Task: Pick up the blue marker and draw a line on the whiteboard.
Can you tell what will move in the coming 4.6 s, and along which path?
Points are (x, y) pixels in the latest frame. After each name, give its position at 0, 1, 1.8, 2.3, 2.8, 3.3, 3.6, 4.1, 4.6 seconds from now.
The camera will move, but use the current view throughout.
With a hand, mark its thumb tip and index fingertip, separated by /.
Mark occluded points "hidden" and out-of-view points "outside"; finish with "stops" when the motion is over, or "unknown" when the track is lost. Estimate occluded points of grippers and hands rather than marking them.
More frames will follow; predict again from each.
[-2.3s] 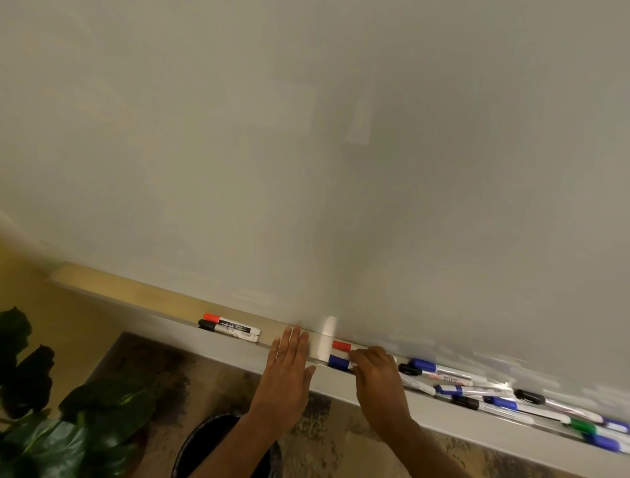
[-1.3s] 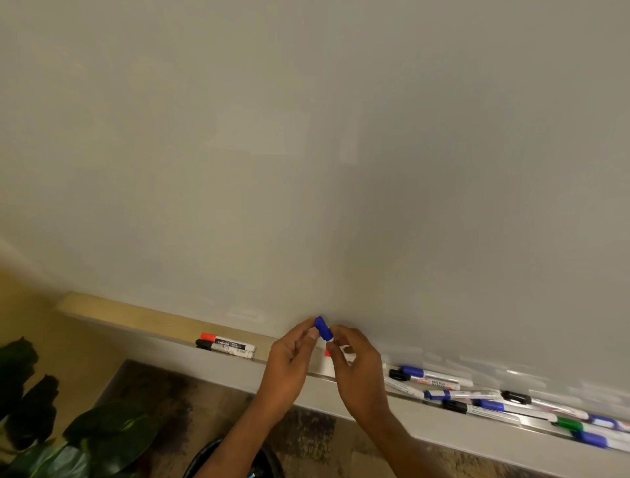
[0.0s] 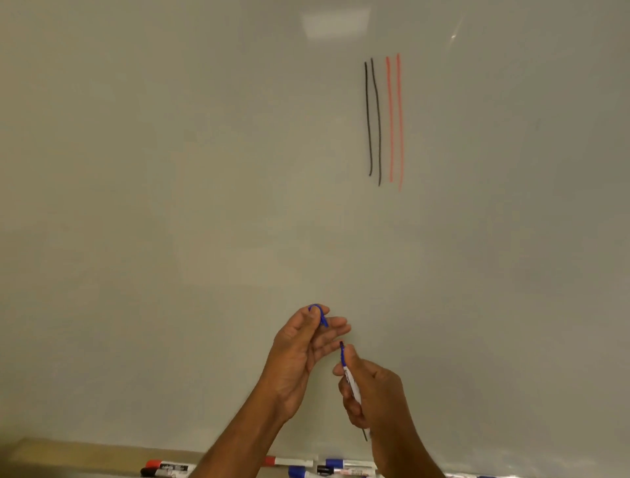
white marker with blue tip: (353, 386) (455, 134) (431, 109) (435, 210) (435, 100) (440, 229) (416, 259) (336, 298) (313, 334)
blue marker cap: (319, 315) (337, 149) (346, 149) (346, 149) (346, 150) (346, 161) (320, 198) (298, 255) (283, 304)
left hand: (315, 312)/(330, 312) (337, 153)/(333, 126) (342, 156)/(338, 127) (341, 156)/(338, 127) (341, 157)/(337, 127) (344, 167)/(339, 139) (326, 201)/(323, 182) (290, 254)/(304, 238) (276, 306)/(289, 289)
right hand: (345, 348)/(330, 379) (447, 110)/(434, 113) (416, 98)/(423, 88) (418, 194)/(428, 184) (417, 95)/(429, 74) (434, 219)/(434, 204) (389, 253)/(394, 241) (325, 297)/(318, 274) (304, 328)/(292, 313)

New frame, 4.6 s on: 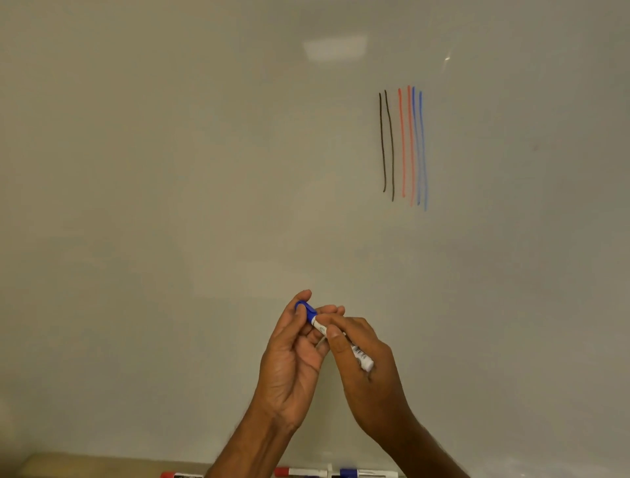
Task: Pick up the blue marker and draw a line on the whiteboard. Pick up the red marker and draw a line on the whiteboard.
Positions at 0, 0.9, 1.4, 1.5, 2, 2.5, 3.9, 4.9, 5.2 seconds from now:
white marker with blue tip: (337, 337) (216, 467) (195, 460) (191, 462) (184, 467) (190, 469) stops
blue marker cap: (306, 310) (198, 460) (184, 458) (179, 461) (169, 469) stops
white marker with red tip: (300, 472) (300, 472) (300, 472) (300, 472) (300, 472) (300, 472) (272, 430) (355, 366) (375, 345)
red marker cap: (282, 471) (282, 471) (282, 471) (282, 471) (282, 471) (282, 471) (263, 421) (344, 333) (364, 315)
left hand: (302, 312)/(313, 296) (186, 463)/(193, 445) outside outside outside/(183, 456) outside (251, 422)/(257, 409) (341, 335)/(356, 334) (363, 312)/(376, 313)
right hand: (331, 331)/(318, 317) (219, 470)/(214, 475) (202, 460)/(201, 462) (197, 461)/(197, 464) (187, 473)/(190, 464) (228, 470)/(230, 462) (264, 427)/(265, 410) (349, 338)/(344, 369) (372, 315)/(369, 349)

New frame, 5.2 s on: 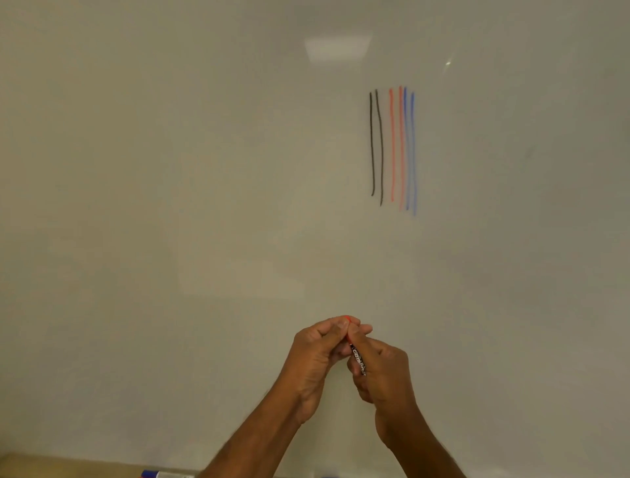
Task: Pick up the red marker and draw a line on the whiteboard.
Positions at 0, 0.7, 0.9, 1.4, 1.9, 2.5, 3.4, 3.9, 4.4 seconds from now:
white marker with red tip: (357, 355) (418, 280) (455, 240) (469, 173) (445, 122) (452, 194) (424, 278) (325, 315) (301, 337)
red marker cap: (346, 323) (338, 230) (335, 214) (347, 174) (354, 179) (354, 179) (333, 224) (282, 276) (268, 311)
left hand: (345, 321)/(359, 323) (341, 237)/(338, 218) (340, 220)/(338, 200) (349, 178)/(345, 158) (352, 182)/(349, 159) (352, 180)/(348, 160) (339, 228)/(334, 204) (276, 272)/(292, 267) (258, 304)/(275, 294)
right hand: (353, 325)/(348, 360) (423, 257)/(412, 241) (435, 236)/(430, 213) (463, 151)/(451, 153) (432, 111)/(434, 101) (436, 186)/(442, 166) (405, 273)/(403, 263) (317, 309)/(303, 292) (289, 331)/(273, 314)

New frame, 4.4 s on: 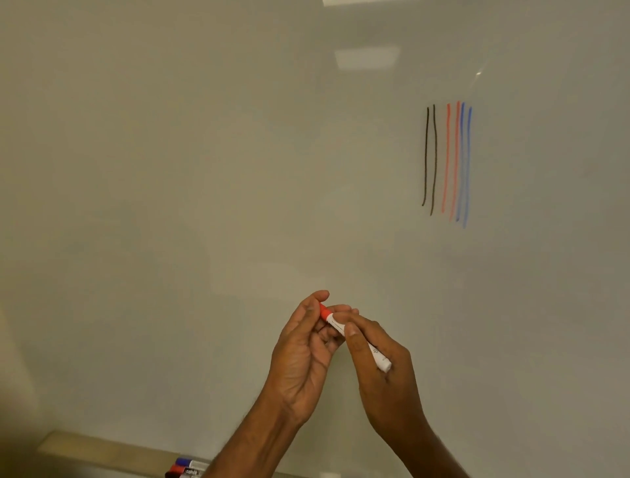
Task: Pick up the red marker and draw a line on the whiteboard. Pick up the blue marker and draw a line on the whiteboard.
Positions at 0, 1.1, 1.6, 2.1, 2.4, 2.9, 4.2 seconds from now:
white marker with red tip: (354, 338) outside outside outside outside hidden hidden
red marker cap: (324, 311) outside outside hidden hidden hidden hidden
left hand: (315, 304)/(329, 296) outside outside outside outside outside outside/(293, 466)
right hand: (349, 331)/(335, 314) outside outside outside outside outside outside

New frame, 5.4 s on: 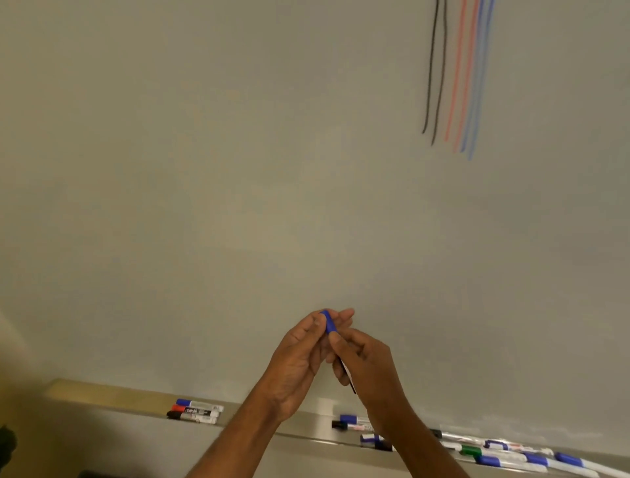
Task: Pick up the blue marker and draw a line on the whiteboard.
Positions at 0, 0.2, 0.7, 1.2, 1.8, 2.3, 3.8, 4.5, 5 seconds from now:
white and black marker with blue tip: (341, 356) (354, 342) (382, 318) (427, 270) (551, 156) (545, 93) (521, 125) (458, 234) (374, 264)
blue marker cap: (328, 320) (343, 311) (371, 282) (353, 214) (379, 143) (397, 93) (398, 92) (360, 162) (339, 227)
left hand: (320, 320)/(340, 316) (341, 309)/(359, 311) (371, 279)/(387, 283) (358, 218)/(366, 211) (377, 150)/(377, 124) (394, 103)/(393, 68) (394, 102)/(392, 68) (365, 163)/(369, 156) (331, 220)/(346, 207)
right hand: (335, 335)/(326, 350) (351, 322)/(343, 350) (380, 291)/(374, 326) (433, 253)/(421, 229) (563, 122)/(514, 113) (531, 75)/(541, 62) (512, 107)/(513, 92) (446, 236)/(427, 210) (368, 264)/(354, 239)

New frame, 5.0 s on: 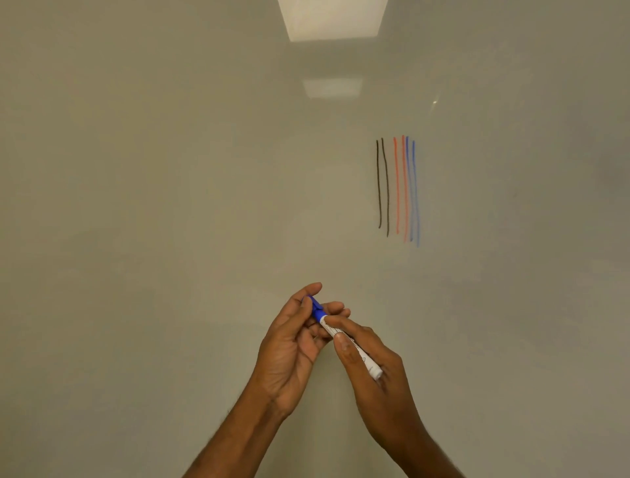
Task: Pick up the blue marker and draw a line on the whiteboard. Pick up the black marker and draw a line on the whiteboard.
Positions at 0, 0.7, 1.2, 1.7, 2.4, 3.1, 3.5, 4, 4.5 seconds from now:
white and black marker with blue tip: (345, 339) (303, 383) (228, 467) outside outside hidden hidden hidden hidden
blue marker cap: (315, 307) (272, 358) (205, 456) outside outside hidden hidden hidden hidden
left hand: (308, 302)/(321, 290) (268, 353)/(282, 341) (203, 461)/(195, 425) outside outside outside outside outside outside
right hand: (339, 340)/(328, 318) (297, 384)/(291, 365) (227, 477)/(231, 466) outside outside outside outside outside outside

